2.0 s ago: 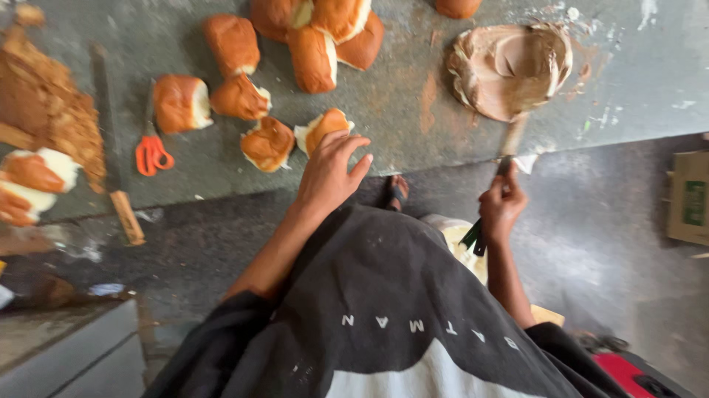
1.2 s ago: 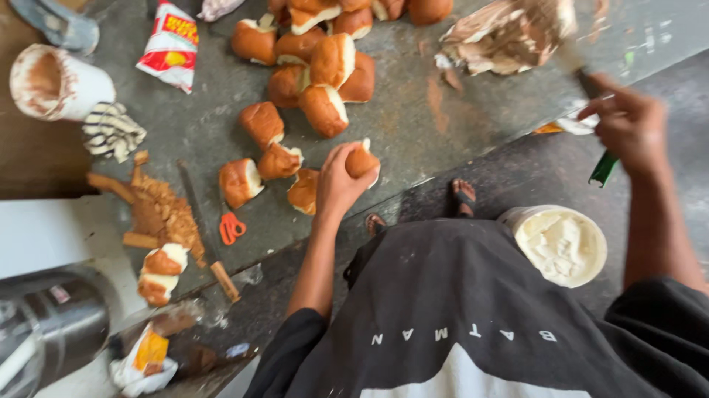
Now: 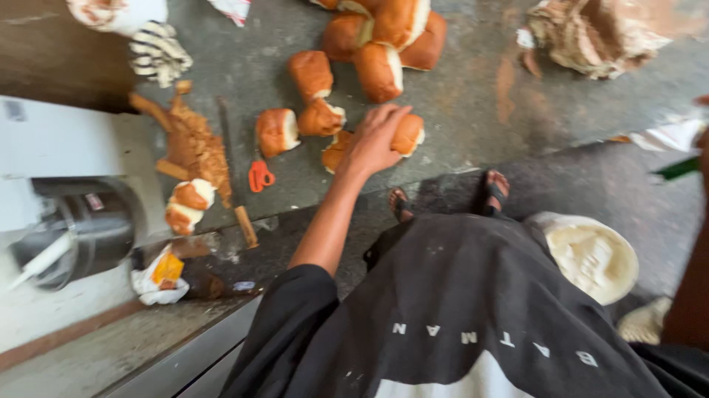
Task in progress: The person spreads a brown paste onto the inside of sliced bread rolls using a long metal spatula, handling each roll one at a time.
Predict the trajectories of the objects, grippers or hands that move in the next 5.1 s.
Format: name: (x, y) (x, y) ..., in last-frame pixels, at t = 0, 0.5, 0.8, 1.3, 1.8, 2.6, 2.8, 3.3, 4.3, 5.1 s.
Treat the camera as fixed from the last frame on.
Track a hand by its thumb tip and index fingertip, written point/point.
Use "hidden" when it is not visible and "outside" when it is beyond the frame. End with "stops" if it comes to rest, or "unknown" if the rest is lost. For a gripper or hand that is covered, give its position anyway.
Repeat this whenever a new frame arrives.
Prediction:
bread roll: (405, 134) (395, 139) (392, 139) (393, 143) (392, 145) (391, 140) (393, 141) (394, 145) (390, 141) (381, 139)
long metal spatula: (626, 76) (608, 75) (602, 82) (607, 89) (596, 86) (555, 122) (638, 90) (589, 68) (619, 68) (650, 66)
left hand: (397, 153)/(408, 107) (403, 155)/(383, 115) (404, 155)/(382, 117) (405, 157)/(383, 121) (405, 159)/(380, 124) (404, 151)/(376, 121) (407, 149)/(380, 126) (406, 154)/(381, 129) (408, 150)/(378, 123) (394, 147)/(369, 122)
right hand: (693, 100)/(683, 114) (606, 101)/(622, 73) (592, 114)/(598, 111) (611, 112)/(613, 107) (604, 127)/(608, 111) (566, 164)/(570, 139) (638, 145)/(640, 122) (590, 101)/(604, 69) (626, 130)/(634, 103) (657, 105)/(676, 74)

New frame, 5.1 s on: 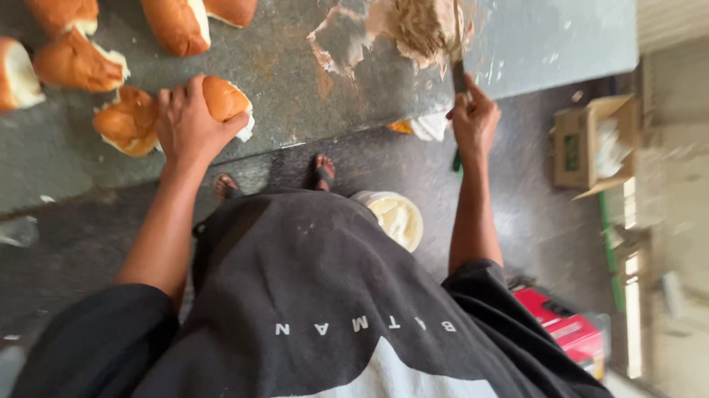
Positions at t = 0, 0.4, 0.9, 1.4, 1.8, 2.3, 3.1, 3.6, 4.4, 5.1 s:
bread roll: (225, 103) (227, 86) (326, 113) (377, 48) (489, 31) (639, 60) (666, 5) (663, 12) (593, 53) (449, 134)
long metal spatula: (458, 61) (449, 70) (442, 79) (518, 66) (538, 59) outside outside outside outside (508, 42)
left hand: (243, 115)/(207, 79) (255, 96)/(214, 65) (343, 107)/(326, 86) (393, 45)/(377, 31) (509, 22)/(484, 3) (650, 75)/(632, 37) (676, 20)/outside (674, 21)/outside (607, 62)/(584, 39) (466, 126)/(434, 127)
right hand: (462, 93)/(472, 70) (437, 112)/(449, 79) (448, 113)/(447, 102) (517, 112)/(516, 100) (553, 96)/(540, 91) outside/(706, 37) outside (702, 9)/outside (653, 36)/(647, 23) (530, 68)/(521, 57)

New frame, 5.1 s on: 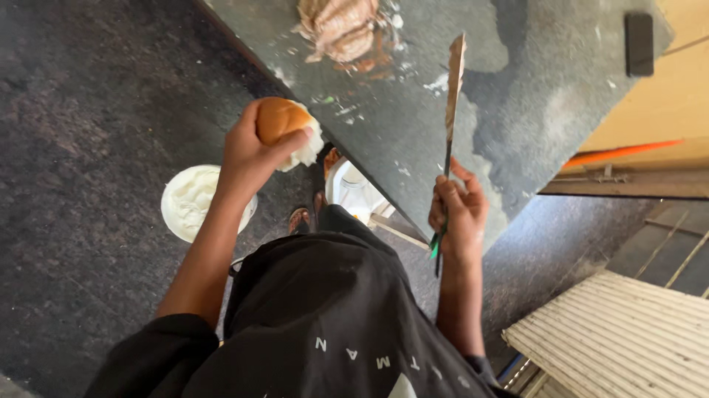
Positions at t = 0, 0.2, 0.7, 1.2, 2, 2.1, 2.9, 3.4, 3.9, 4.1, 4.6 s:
bread roll: (287, 128) (217, 87) outside outside outside outside outside outside outside outside outside
long metal spatula: (450, 130) (414, 56) outside outside outside outside outside outside outside (346, 43) (364, 105)
left hand: (309, 138)/(287, 109) (234, 80)/(211, 61) outside outside outside outside outside outside outside outside outside
right hand: (444, 183)/(448, 163) (412, 107)/(417, 86) outside (346, 24)/(367, 18) (334, 3)/outside (318, 14)/outside (215, 9)/(227, 14) outside outside (325, 48)/(335, 55) (342, 107)/(361, 116)

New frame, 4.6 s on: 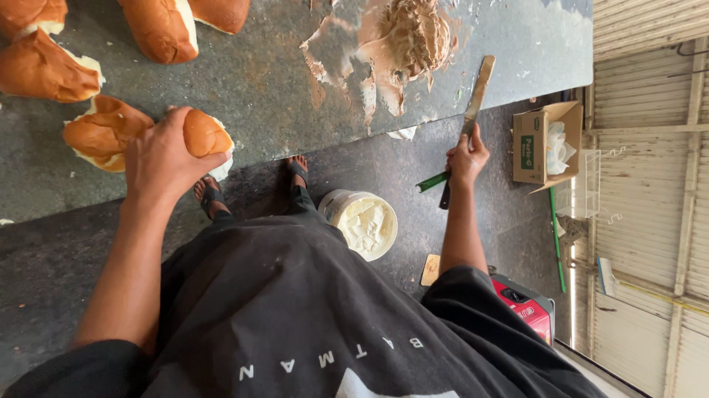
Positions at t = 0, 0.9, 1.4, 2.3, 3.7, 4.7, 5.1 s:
bread roll: (206, 137) (206, 132) (196, 129) (176, 128) (188, 120) (177, 111) (177, 107)
long metal spatula: (471, 116) (387, 89) (466, 90) (441, 66) (379, 90) (384, 73) (363, 65)
left hand: (228, 155)/(190, 109) (229, 144)/(186, 104) (221, 138)/(178, 104) (202, 136)/(152, 101) (207, 123)/(153, 96) (203, 115)/(151, 93) (204, 114)/(152, 90)
right hand: (461, 135)/(473, 124) (390, 133)/(397, 101) (454, 122)/(465, 103) (447, 107)/(448, 83) (382, 111)/(386, 110) (386, 94)/(383, 95) (365, 91)/(366, 93)

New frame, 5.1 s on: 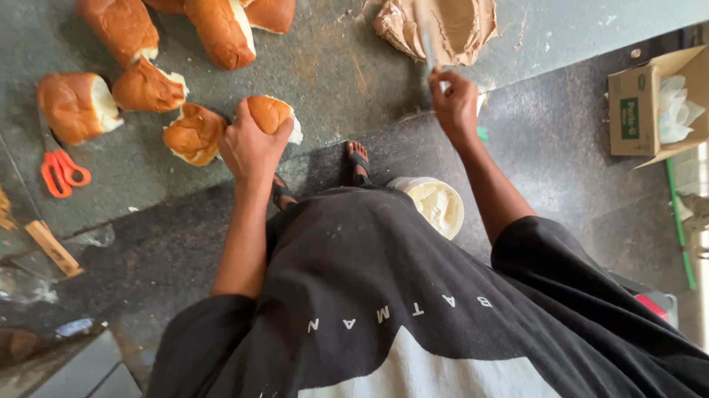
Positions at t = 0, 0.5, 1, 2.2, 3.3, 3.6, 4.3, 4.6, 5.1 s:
long metal spatula: (430, 53) (430, 57) (459, 58) (466, 90) (466, 79) (432, 82) (432, 69) (479, 66) (406, 82)
right hand: (433, 78)/(434, 80) (433, 84)/(435, 77) (462, 70)/(460, 82) (468, 129)/(474, 109) (473, 113)/(473, 102) (447, 109)/(443, 104) (436, 100)/(434, 92) (475, 91)/(475, 91) (420, 111)/(417, 108)

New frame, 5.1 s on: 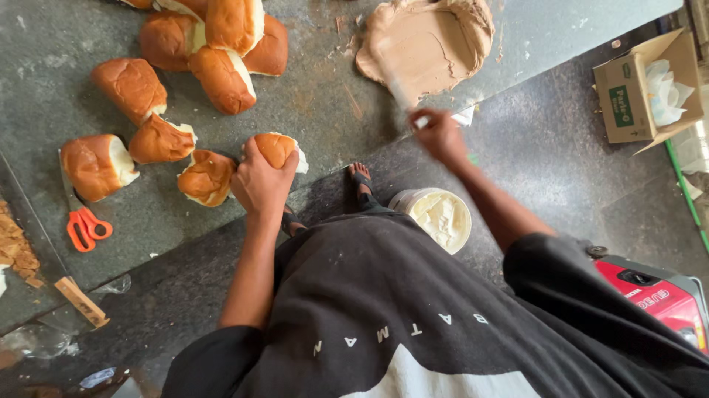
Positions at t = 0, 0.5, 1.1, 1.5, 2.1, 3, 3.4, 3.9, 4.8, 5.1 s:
long metal spatula: (400, 94) (393, 99) (440, 85) (397, 106) (410, 106) (430, 90) (442, 97) (474, 84) (366, 126) (474, 84)
right hand: (417, 120)/(413, 118) (415, 128)/(413, 124) (455, 114)/(455, 113) (415, 132)/(414, 126) (428, 131)/(426, 126) (449, 120)/(444, 112) (451, 125)/(448, 116) (489, 130)/(489, 107) (391, 159)/(384, 139) (478, 117)/(476, 106)

